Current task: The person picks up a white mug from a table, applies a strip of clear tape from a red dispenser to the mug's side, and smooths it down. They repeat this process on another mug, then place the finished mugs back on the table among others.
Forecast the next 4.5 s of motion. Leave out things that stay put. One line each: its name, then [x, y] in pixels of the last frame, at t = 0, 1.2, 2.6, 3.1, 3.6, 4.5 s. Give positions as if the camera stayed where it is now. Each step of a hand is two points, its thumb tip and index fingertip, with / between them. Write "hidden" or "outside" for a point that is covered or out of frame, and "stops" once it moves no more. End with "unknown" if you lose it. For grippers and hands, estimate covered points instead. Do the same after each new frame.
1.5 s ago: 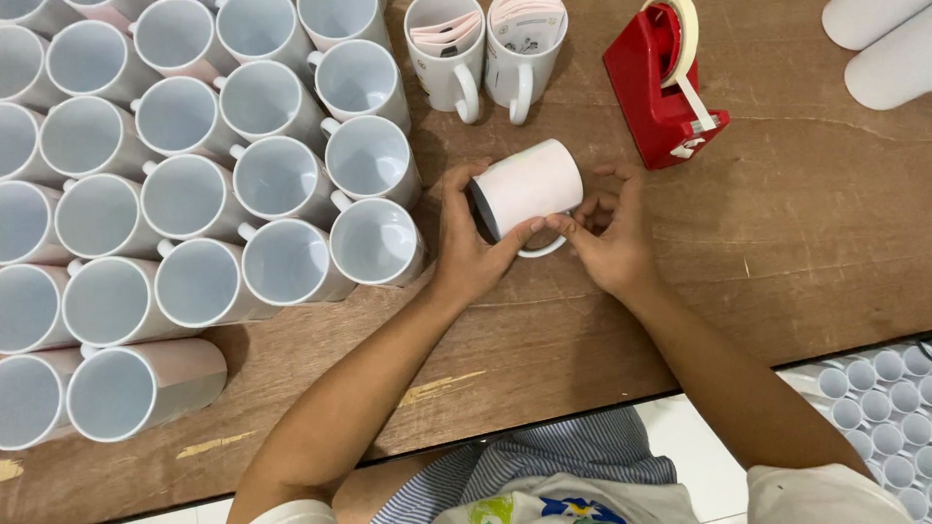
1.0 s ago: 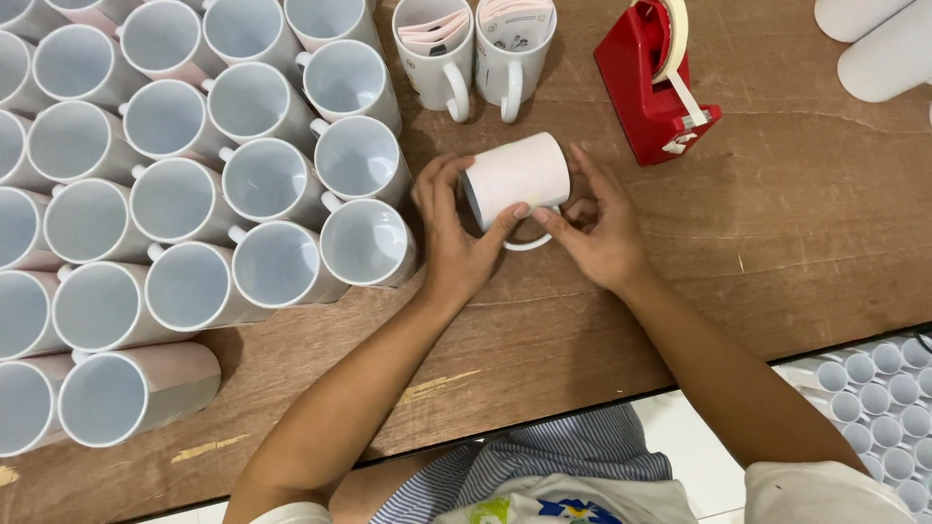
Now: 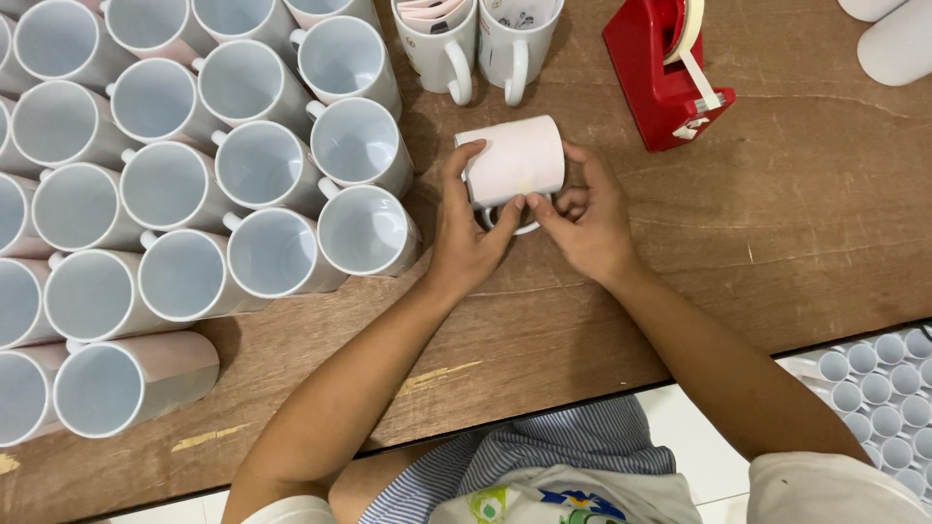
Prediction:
left hand: [519, 200]/[476, 143] [510, 204]/[481, 150] [513, 206]/[489, 168] [515, 206]/[491, 168] [519, 207]/[497, 169] [518, 205]/[515, 182]
right hand: [541, 199]/[566, 150] [533, 192]/[552, 158] [533, 195]/[559, 161] [533, 196]/[559, 160] [534, 192]/[561, 158] [575, 180]/[555, 142]

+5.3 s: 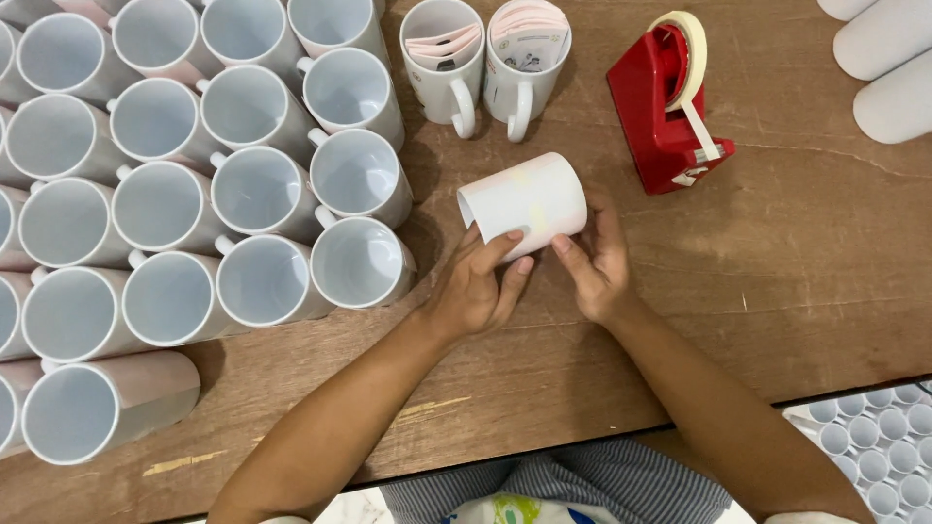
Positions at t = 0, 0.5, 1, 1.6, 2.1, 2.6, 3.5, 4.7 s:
white mug wrapped in pale pink paper: [523, 205] [519, 218] [517, 218] [517, 216] [519, 218] [520, 217] [515, 222] [527, 228]
left hand: [527, 262]/[520, 236] [523, 265]/[522, 239] [518, 262]/[528, 245] [516, 258]/[531, 241] [517, 259]/[539, 236] [519, 260]/[540, 234] [480, 225]/[452, 174] [527, 259]/[495, 189]
right hand: [562, 233]/[567, 191] [546, 257]/[574, 203] [541, 256]/[571, 208] [540, 260]/[572, 207] [545, 255]/[576, 209] [553, 249]/[574, 210] [538, 263]/[578, 207] [540, 260]/[563, 177]

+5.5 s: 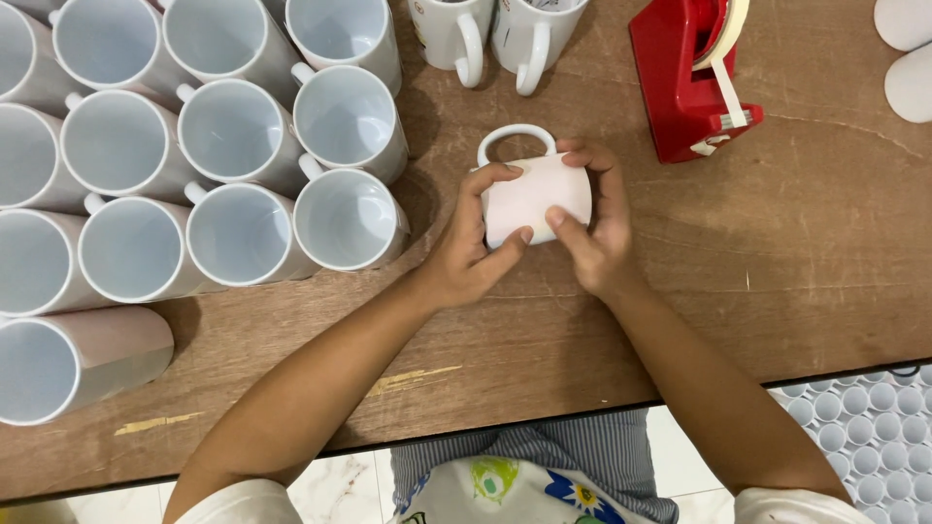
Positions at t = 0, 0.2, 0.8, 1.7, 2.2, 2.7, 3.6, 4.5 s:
white mug wrapped in pale pink paper: [534, 196] [533, 197] [539, 199] [543, 206] [535, 196] [538, 232] [333, 353] [210, 318]
left hand: [526, 231]/[514, 174] [521, 226]/[511, 176] [528, 238]/[520, 187] [508, 217]/[514, 181] [505, 206]/[500, 170] [575, 298]/[552, 213] [271, 494]/[218, 473] [192, 458]/[97, 436]
right hand: [548, 210]/[569, 165] [536, 225]/[570, 166] [552, 213]/[599, 169] [526, 242]/[601, 128] [517, 274]/[628, 135] [525, 311]/[523, 236] [301, 473]/[272, 357] [161, 445]/[130, 338]

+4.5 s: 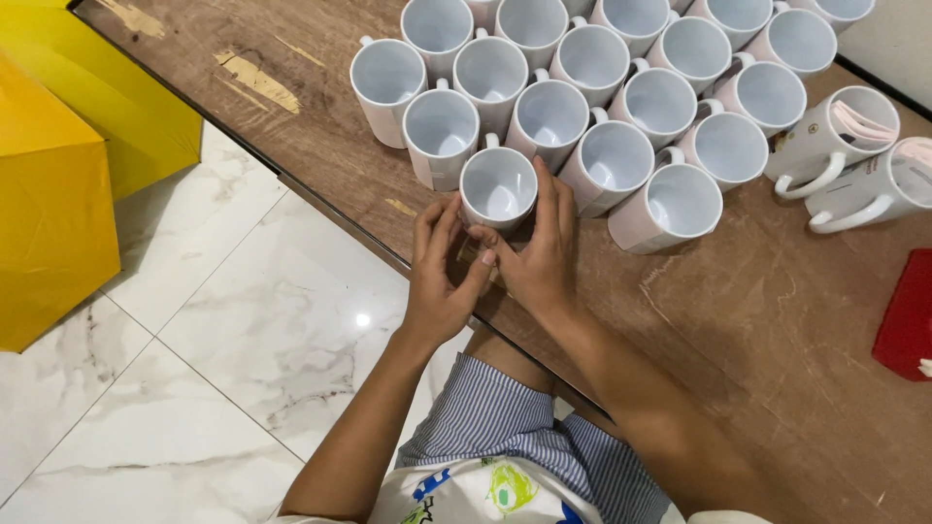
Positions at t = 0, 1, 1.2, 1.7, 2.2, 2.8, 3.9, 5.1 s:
plain white mug: hidden hidden hidden hidden outside outside outside [880, 270]
left hand: [490, 252]/[456, 193] [504, 255]/[469, 186] [495, 250]/[474, 201] [730, 400]/[740, 398] [928, 510]/outside outside [811, 405]/[845, 326] [830, 293]/[827, 278]
right hand: [470, 231]/[541, 160] [488, 222]/[547, 165] [489, 235]/[551, 173] [706, 384]/[740, 345] outside outside outside/[917, 330] outside/[930, 212]

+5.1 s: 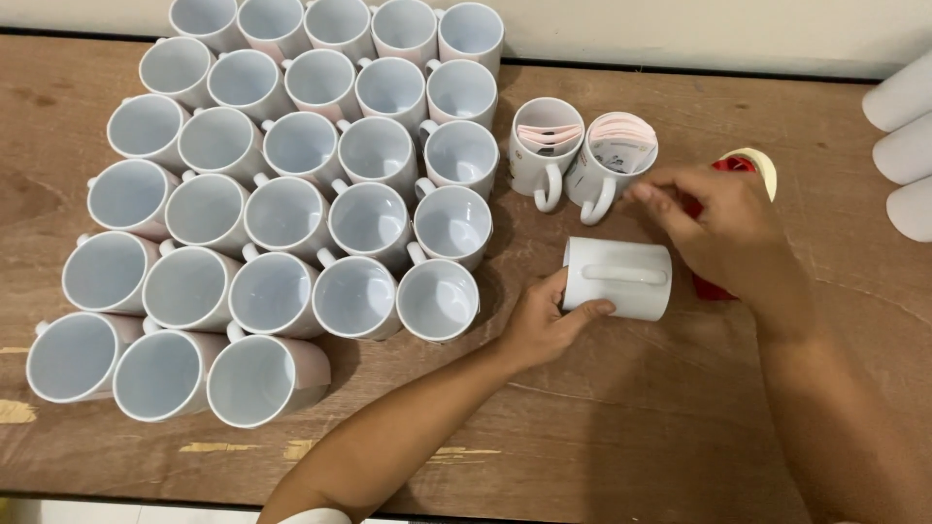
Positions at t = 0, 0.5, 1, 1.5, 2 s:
plain white mug: [617, 279] [601, 276] [603, 276] [604, 259] [610, 270]
pale pink transfer paper sheet: hidden hidden [535, 111] [670, 280] [616, 281]
left hand: [609, 303]/[605, 282] [605, 291]/[594, 287] [610, 297]/[601, 283] [605, 290]/[601, 291] [581, 278]/[585, 271]
right hand: [641, 190]/[628, 199] [558, 133]/[529, 127] [546, 104]/[553, 83] [655, 317]/[659, 314] [589, 329]/[595, 296]

